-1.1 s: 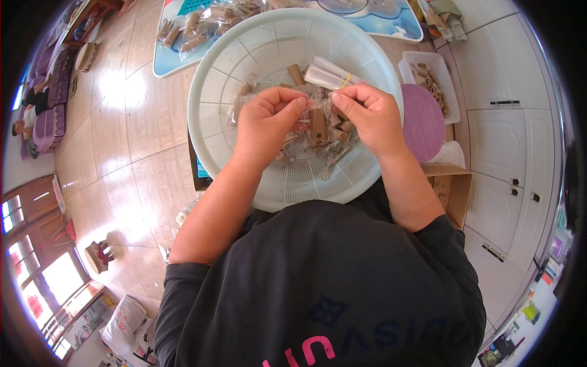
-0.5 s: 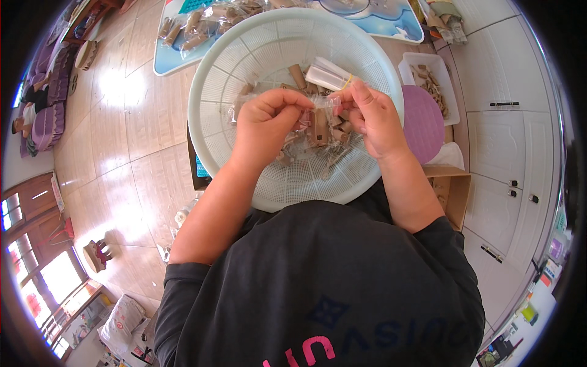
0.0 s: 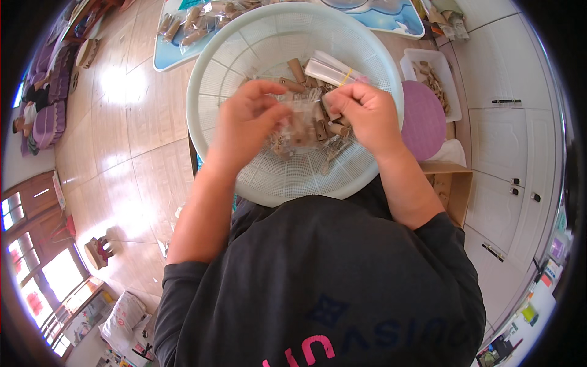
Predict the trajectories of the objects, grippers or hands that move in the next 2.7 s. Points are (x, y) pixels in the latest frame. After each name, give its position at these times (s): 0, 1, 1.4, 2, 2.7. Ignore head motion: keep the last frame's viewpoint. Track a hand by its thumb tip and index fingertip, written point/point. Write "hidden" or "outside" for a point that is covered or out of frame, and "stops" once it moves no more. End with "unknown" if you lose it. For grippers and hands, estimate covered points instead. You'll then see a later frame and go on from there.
clear bag filled with brown tubes: (296, 126) hidden hidden (254, 109) (254, 109)
left hand: (281, 108)/(282, 93) (316, 109)/(306, 101) (303, 106)/(299, 100) (340, 133)/(341, 116) (325, 115)/(320, 91)
right hand: (331, 95)/(332, 98) (352, 83)/(348, 85) (345, 87)/(342, 82) (367, 78)/(362, 71) (369, 86)/(366, 76)

